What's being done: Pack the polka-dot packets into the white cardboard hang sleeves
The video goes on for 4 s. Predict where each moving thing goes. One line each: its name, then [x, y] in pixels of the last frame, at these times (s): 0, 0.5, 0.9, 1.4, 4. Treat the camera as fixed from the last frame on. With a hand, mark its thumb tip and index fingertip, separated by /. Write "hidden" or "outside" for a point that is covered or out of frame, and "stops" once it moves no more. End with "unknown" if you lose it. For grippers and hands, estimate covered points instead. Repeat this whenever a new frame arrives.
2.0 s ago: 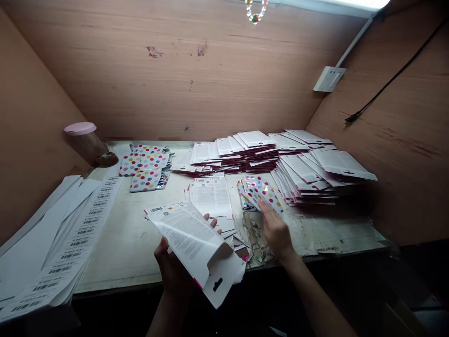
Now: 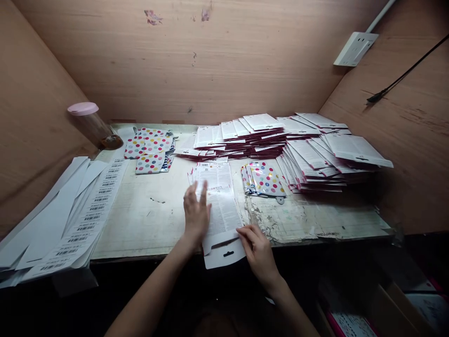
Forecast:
white cardboard hang sleeve: [221, 223] [219, 225] [218, 224] [218, 216] [361, 149]
white cardboard hang sleeve: [213, 174] [213, 174] [213, 174] [213, 174] [155, 231]
left hand: [214, 205]/[210, 190] [224, 270]/[223, 239] [223, 269]/[223, 238] [213, 245]/[212, 240] [155, 277]/[186, 199]
right hand: [244, 238]/[236, 235] [236, 235]/[234, 239] [234, 246]/[232, 250] [234, 236]/[232, 239] [215, 239]/[204, 238]

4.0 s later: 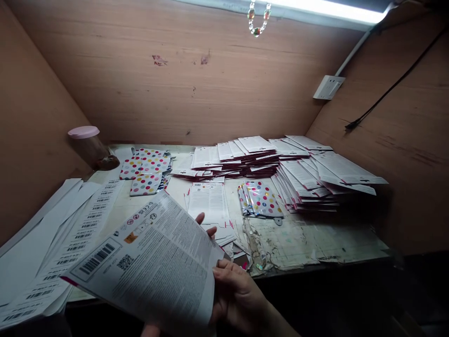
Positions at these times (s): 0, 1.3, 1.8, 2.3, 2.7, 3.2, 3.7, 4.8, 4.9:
white cardboard hang sleeve: [151, 267] [196, 259] [208, 260] [223, 251] [215, 246] [215, 244] [216, 246] [217, 237] [219, 236]
polka-dot packet: [264, 198] [238, 303] hidden hidden hidden hidden hidden hidden hidden
left hand: [149, 326]/[183, 223] [184, 268]/[213, 227] [197, 265]/[226, 241] [210, 243]/[209, 228] [220, 295]/[217, 269] [216, 295]/[216, 270] [215, 294]/[214, 267] [210, 264]/[196, 255] [214, 263]/[206, 267]
right hand: [214, 271]/[202, 270] [249, 307]/[232, 284] [213, 292]/[203, 259] [238, 318]/[221, 304] [235, 259]/[230, 258] [232, 254]/[232, 261] [232, 253]/[232, 258] [225, 272]/[223, 257] [222, 276]/[222, 255]

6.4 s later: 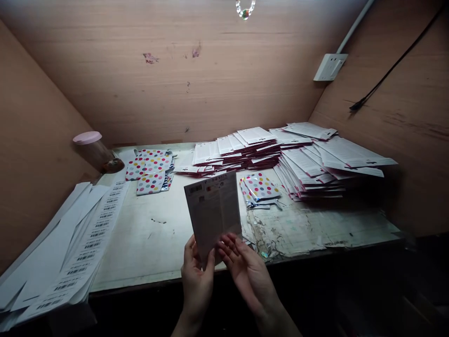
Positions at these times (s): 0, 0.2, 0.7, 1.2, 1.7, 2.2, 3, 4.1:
white cardboard hang sleeve: [214, 215] [219, 216] [214, 224] [173, 243] [191, 240] [190, 243] [221, 261] [217, 240]
polka-dot packet: [261, 187] [261, 187] [261, 187] [261, 187] [254, 187] [223, 269] hidden hidden
left hand: [214, 247]/[199, 233] [216, 251]/[203, 236] [226, 266]/[209, 246] [143, 253]/[189, 213] [155, 233]/[189, 210] [159, 234]/[192, 212] [202, 244]/[229, 234] [221, 288]/[219, 261]
right hand: [236, 240]/[230, 235] [240, 237]/[234, 234] [243, 236]/[238, 232] [241, 218]/[237, 221] [263, 200]/[254, 189] [247, 275]/[224, 256] unknown

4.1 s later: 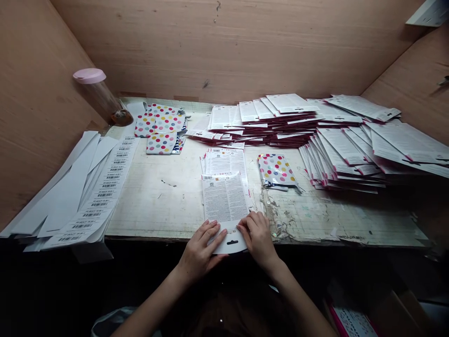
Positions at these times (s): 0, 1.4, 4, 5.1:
white cardboard hang sleeve: [224, 162] [224, 162] [189, 230] [215, 226]
left hand: [226, 254]/[228, 231] [223, 251]/[225, 242] [163, 247]/[182, 187] [188, 215]/[225, 196]
right hand: [241, 224]/[240, 228] [242, 261]/[242, 252] [260, 178]/[272, 164] [238, 277]/[223, 245]

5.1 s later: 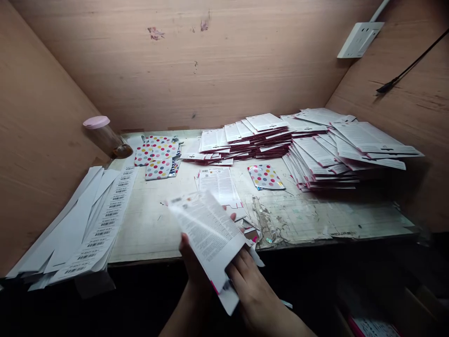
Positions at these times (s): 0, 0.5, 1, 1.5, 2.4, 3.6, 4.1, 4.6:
white cardboard hang sleeve: [209, 239] [224, 235] [221, 226] [220, 226] [222, 225] [311, 146] [358, 134] [362, 135]
white cardboard hang sleeve: [216, 183] [216, 183] [216, 183] [216, 183] [216, 183] [216, 183] [216, 183] [210, 191]
left hand: [183, 230]/[217, 209] [198, 233]/[230, 222] [222, 252]/[221, 234] [224, 270]/[224, 246] [226, 268]/[222, 247] unknown
right hand: [235, 286]/[217, 254] [205, 318]/[209, 252] [241, 235]/[236, 234] [240, 233]/[239, 239] [241, 252]/[241, 257] [333, 176]/[328, 156] [362, 143]/[362, 132] [214, 224]/[215, 197]

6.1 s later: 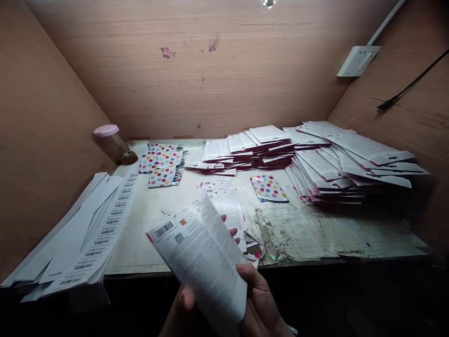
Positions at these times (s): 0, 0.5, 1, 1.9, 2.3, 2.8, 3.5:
white cardboard hang sleeve: [202, 262] [175, 248] [176, 239] [184, 246] [224, 253] [217, 244] [219, 245]
polka-dot packet: [269, 188] [269, 189] [238, 271] [222, 282] hidden hidden hidden
left hand: [174, 303]/[212, 224] [135, 252]/[174, 214] [142, 240]/[170, 209] [156, 244]/[201, 215] [211, 237]/[218, 228] [223, 306]/[222, 267] [224, 302]/[220, 264]
right hand: [242, 266]/[218, 266] [261, 193]/[265, 181] [272, 290]/[248, 270] [234, 312]/[218, 274] [240, 314]/[222, 294] [240, 257]/[236, 258] [243, 292]/[240, 298]

